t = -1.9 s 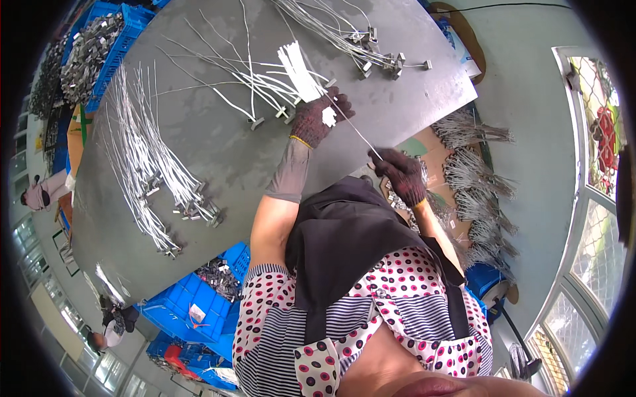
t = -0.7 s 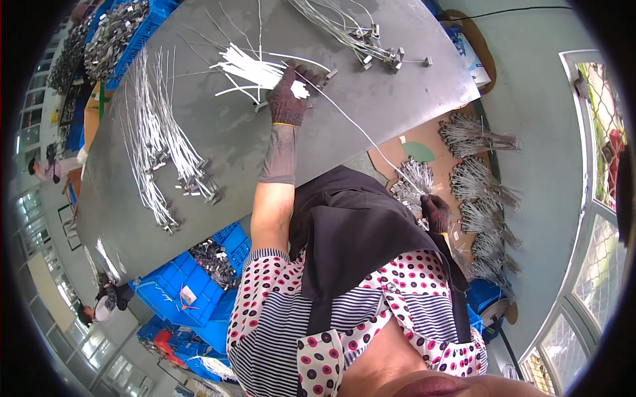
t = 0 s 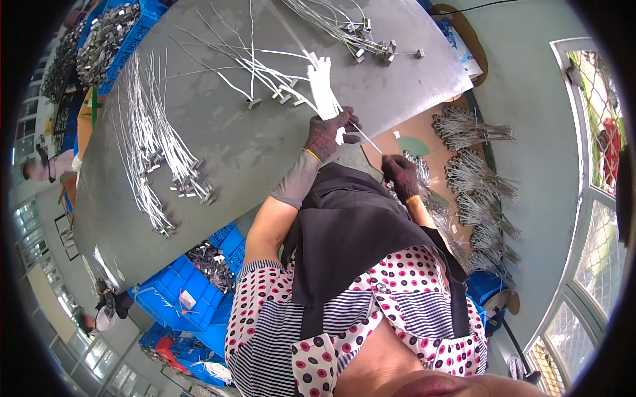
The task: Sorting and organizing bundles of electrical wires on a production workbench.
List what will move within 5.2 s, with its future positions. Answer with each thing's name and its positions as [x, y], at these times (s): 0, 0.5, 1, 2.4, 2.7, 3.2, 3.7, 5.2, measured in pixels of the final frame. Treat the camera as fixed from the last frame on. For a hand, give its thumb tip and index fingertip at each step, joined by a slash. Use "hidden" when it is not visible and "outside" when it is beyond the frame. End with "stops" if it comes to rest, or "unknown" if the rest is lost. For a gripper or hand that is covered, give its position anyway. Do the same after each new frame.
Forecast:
bundle of white sleeves: [324, 95] [288, 68] [299, 76] [325, 90] [295, 74] [326, 89] [355, 103] [317, 73]
gray wire with connector: [352, 123] [314, 99] hidden hidden hidden hidden hidden hidden
gray wire with connector: hidden hidden hidden [365, 135] [366, 132] [369, 143] [315, 93] hidden
left hand: [348, 113]/[351, 112] [310, 87]/[311, 91] [305, 93]/[293, 103] [349, 105]/[354, 104] [326, 79]/[332, 78] [348, 111]/[355, 108] [362, 125]/[361, 123] [342, 88]/[346, 89]
right hand: [387, 157]/[384, 165] [364, 139]/[359, 147] [372, 53]/[379, 43] [407, 204]/[407, 205] [421, 229]/[420, 232] [412, 195]/[413, 198] [367, 104]/[357, 120] [413, 219]/[413, 224]

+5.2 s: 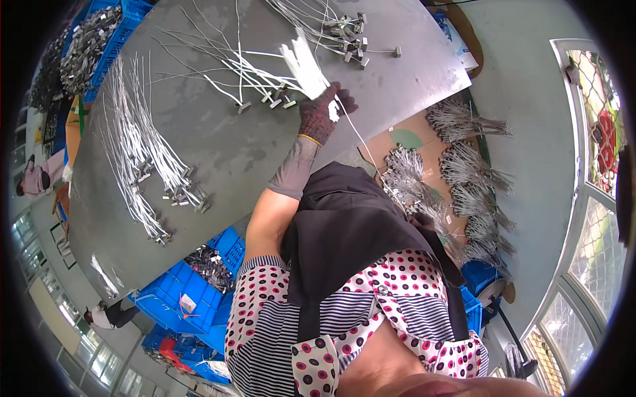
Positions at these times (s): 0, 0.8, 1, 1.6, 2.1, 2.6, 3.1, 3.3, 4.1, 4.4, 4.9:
bundle of white sleeves: [309, 72] [310, 85] [344, 94] [261, 74] [317, 98] [325, 87] [282, 73] [298, 79] [271, 70] [280, 61] [286, 69]
gray wire with connector: [358, 134] [357, 129] [309, 82] hidden hidden hidden hidden hidden hidden hidden hidden
gray wire with connector: hidden hidden hidden hidden [339, 83] [363, 147] [354, 140] [361, 143] [308, 92] [280, 74] hidden
left hand: [337, 88]/[340, 89] [336, 103]/[338, 99] [360, 121]/[361, 119] [268, 88]/[266, 98] [341, 120]/[343, 114] [350, 107]/[352, 103] [316, 79]/[318, 76] [326, 93]/[328, 89] [300, 83]/[308, 79] [312, 84]/[312, 84] [281, 88]/[275, 95]
right hand: [410, 217]/[409, 222] [407, 181]/[410, 185] [376, 126]/[374, 126] [315, 94]/[318, 86] [372, 129]/[368, 125] [413, 232]/[411, 233] [418, 236]/[414, 234] [413, 198]/[414, 206] [329, 99]/[321, 111] [335, 76]/[327, 92] [340, 63]/[348, 52]

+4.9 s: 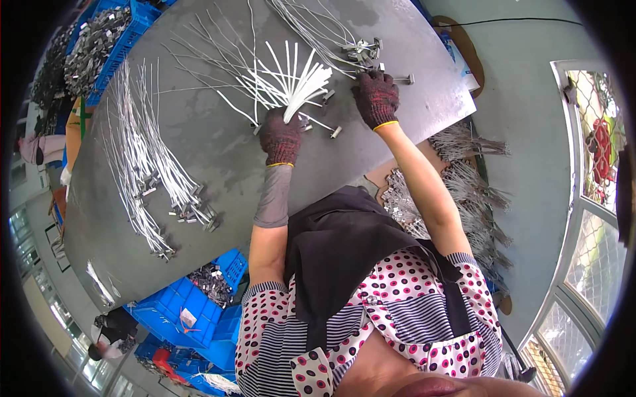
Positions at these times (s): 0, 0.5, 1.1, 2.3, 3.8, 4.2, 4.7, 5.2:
bundle of white sleeves: [303, 89] [318, 99] [288, 85] [350, 99] [315, 85] [295, 91] [346, 106] [364, 109]
gray wire with connector: [323, 55] [344, 93] [362, 159] [317, 79] hidden hidden hidden hidden
left hand: [298, 109]/[290, 115] [342, 117]/[340, 116] [320, 90]/[325, 90] [362, 127]/[356, 128] [349, 98]/[348, 96] [332, 96]/[335, 97] [369, 129]/[374, 123] [377, 136]/[381, 133]
right hand: [355, 86]/[364, 75] [383, 131]/[383, 121] [413, 247]/[413, 251] [364, 114]/[359, 115] [425, 244]/[422, 247] [426, 241]/[424, 245] [420, 221]/[417, 229] [388, 187]/[385, 175]

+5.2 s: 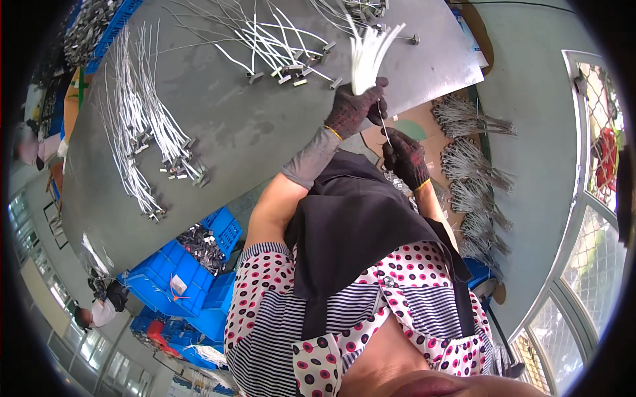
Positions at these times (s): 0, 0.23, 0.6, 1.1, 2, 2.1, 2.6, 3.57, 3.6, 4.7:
bundle of white sleeves: [366, 62] [319, 48] [320, 65] [346, 72] [278, 42] [239, 57] [319, 49] [314, 35] [313, 41] [301, 31]
gray wire with connector: [379, 107] [345, 82] [295, 52] [283, 49] hidden hidden hidden hidden hidden hidden
gray wire with connector: hidden hidden hidden hidden [324, 18] [325, 16] [341, 36] [372, 107] [371, 110] [275, 34]
left hand: [379, 88]/[383, 87] [348, 74]/[350, 76] [337, 87]/[337, 90] [316, 77]/[316, 74] [290, 61]/[294, 65] [278, 57]/[287, 55] [344, 63]/[347, 63] [334, 55]/[339, 53] [339, 61]/[345, 59] [321, 54]/[322, 57]
right hand: [389, 146]/[385, 134] [377, 124]/[375, 113] [347, 71]/[335, 80] [330, 95]/[340, 84] [357, 49]/[360, 39] [360, 45]/[362, 34] [377, 86]/[375, 80] [417, 192]/[418, 195] [416, 184]/[417, 189] [326, 28]/[331, 33]

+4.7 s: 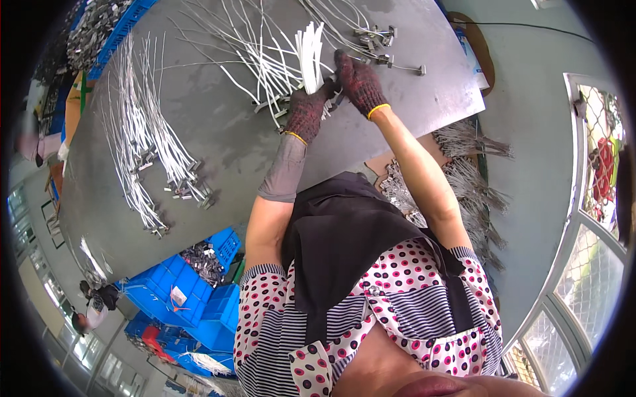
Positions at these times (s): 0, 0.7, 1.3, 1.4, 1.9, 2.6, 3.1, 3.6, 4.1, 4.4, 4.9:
bundle of white sleeves: [310, 60] [322, 73] [294, 71] [291, 70] [288, 79] [307, 81] [307, 64] [338, 62] [310, 79] [329, 87] [343, 82]
gray wire with connector: hidden [354, 98] [381, 137] [382, 138] [374, 136] [367, 135] [352, 103] [312, 56] hidden hidden hidden
gray wire with connector: hidden hidden hidden hidden hidden hidden hidden hidden [341, 60] [360, 80] [380, 144]
gray wire with connector: hidden hidden hidden hidden hidden hidden hidden hidden hidden [367, 69] [366, 85]
left hand: [329, 84]/[329, 87] [344, 94]/[345, 87] [325, 69]/[332, 68] [320, 69]/[327, 66] [318, 82]/[323, 76] [336, 97]/[339, 93] [337, 84]/[344, 84] [353, 88]/[350, 91] [336, 105]/[341, 97] [353, 105]/[356, 104] [366, 100]/[371, 101]
right hand: [335, 59]/[339, 63] [385, 141]/[379, 139] [423, 224]/[421, 226] [427, 227]/[424, 230] [421, 219]/[420, 226] [413, 211]/[414, 220] [398, 160]/[392, 171] [371, 68]/[371, 66] [379, 87]/[383, 82] [398, 111]/[400, 103] [411, 222]/[408, 225]

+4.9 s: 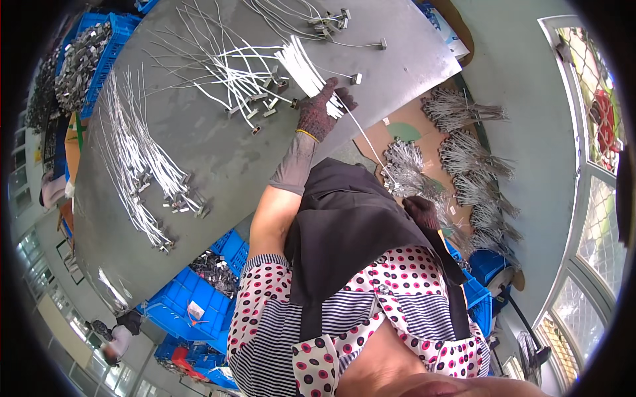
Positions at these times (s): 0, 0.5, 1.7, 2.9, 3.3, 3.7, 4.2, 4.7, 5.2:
bundle of white sleeves: [306, 73] [265, 66] [300, 60] [282, 68] [282, 74] [319, 85] [324, 72] [261, 70] [304, 77]
gray wire with connector: [358, 126] [356, 124] [264, 64] hidden hidden hidden hidden hidden hidden
gray wire with connector: [328, 70] [328, 70] hidden [368, 133] [366, 133] [339, 105] [285, 66] hidden hidden
gray wire with connector: [359, 46] [359, 46] [359, 46] [359, 46] [359, 46] [359, 46] [359, 46] [334, 45] [337, 104]
left hand: [332, 85]/[339, 85] [297, 66]/[300, 63] [300, 86]/[294, 100] [311, 73]/[317, 70] [312, 82]/[315, 77] [347, 101]/[353, 98] [332, 97]/[332, 101] [290, 86]/[292, 88] [331, 88]/[339, 87]
right hand: [408, 201]/[406, 204] [421, 220]/[422, 222] [322, 67]/[328, 59] [432, 212]/[431, 217] [434, 199]/[432, 204] [369, 141]/[365, 146] [331, 76]/[333, 86] [373, 57]/[375, 47] [397, 167]/[394, 167]

